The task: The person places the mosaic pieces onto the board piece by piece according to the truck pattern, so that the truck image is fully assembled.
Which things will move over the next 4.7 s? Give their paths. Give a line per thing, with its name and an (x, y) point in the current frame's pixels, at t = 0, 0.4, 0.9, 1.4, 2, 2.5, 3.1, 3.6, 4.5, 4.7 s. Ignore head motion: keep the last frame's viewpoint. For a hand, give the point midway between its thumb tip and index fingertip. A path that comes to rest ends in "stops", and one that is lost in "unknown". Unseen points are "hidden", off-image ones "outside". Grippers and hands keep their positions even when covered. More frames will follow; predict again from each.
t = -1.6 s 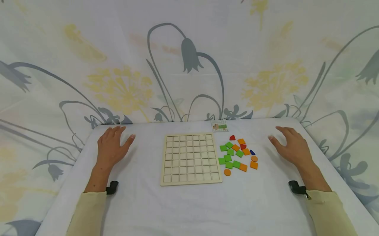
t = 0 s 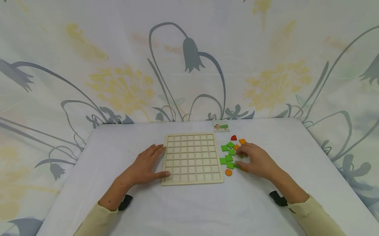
green square tile: (236, 165) (238, 164) (238, 164) (237, 164) (236, 161) (223, 157) (214, 159) stops
right hand: (237, 160) (237, 165) (237, 165) (237, 164) (236, 161) (225, 156) (215, 156) (215, 159) (223, 160) (223, 161)

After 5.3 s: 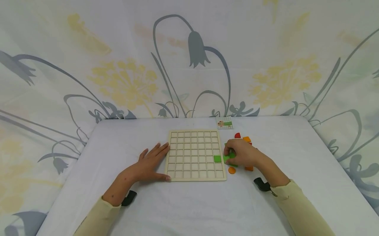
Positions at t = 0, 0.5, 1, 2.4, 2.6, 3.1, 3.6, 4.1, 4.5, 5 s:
green square tile: (226, 158) (227, 157) (223, 153) (210, 157) stops
right hand: (227, 160) (228, 159) (224, 154) (211, 155) (211, 156) (211, 157) (215, 151) (231, 140) (234, 141) (236, 143)

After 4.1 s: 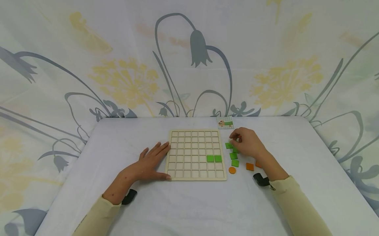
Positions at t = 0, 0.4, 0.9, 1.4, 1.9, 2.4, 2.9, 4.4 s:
green square tile: (235, 142) (234, 143) (234, 142) (234, 142) (228, 143) (220, 146) (213, 149) (210, 152)
right hand: (232, 140) (235, 141) (236, 143) (237, 143) (232, 142) (223, 145) (216, 147) (216, 147)

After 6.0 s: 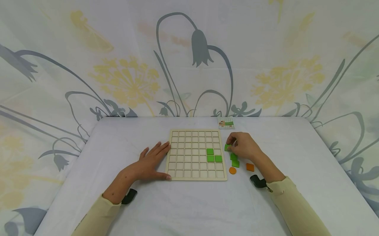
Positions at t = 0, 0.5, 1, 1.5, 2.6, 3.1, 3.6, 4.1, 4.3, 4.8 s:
green square tile: (227, 147) (223, 147) (218, 150) stops
green square tile: (234, 157) (234, 157) (234, 157) (234, 157) (234, 157) (233, 156) (226, 154) (217, 153) (214, 154) (206, 155)
right hand: (229, 146) (226, 145) (220, 147) (220, 149) (233, 154) (233, 156) (226, 154) (217, 152) (214, 153) (207, 153)

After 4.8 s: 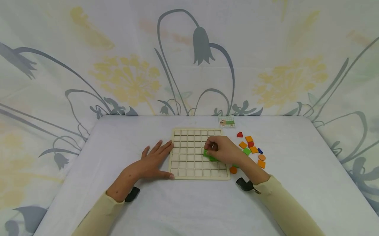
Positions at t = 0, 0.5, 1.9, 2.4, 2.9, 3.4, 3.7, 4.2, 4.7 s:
green square tile: (238, 151) (238, 151) (238, 151) (237, 152) (227, 149) (214, 147) (207, 148) (205, 150) (205, 151)
right hand: (208, 152) (206, 155) (238, 151) (238, 151) (229, 148) (215, 146) (208, 145) (206, 147) (208, 148)

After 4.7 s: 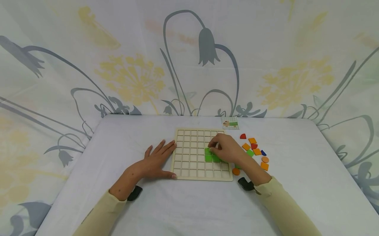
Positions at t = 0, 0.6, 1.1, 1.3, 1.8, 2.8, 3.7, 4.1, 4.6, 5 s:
green square tile: hidden hidden (239, 164) (239, 165) (239, 164) (220, 157) (201, 155) (201, 158) stops
right hand: (211, 149) (227, 155) (239, 163) (240, 165) (239, 164) (221, 154) (202, 153) (202, 155) (208, 154) (227, 150)

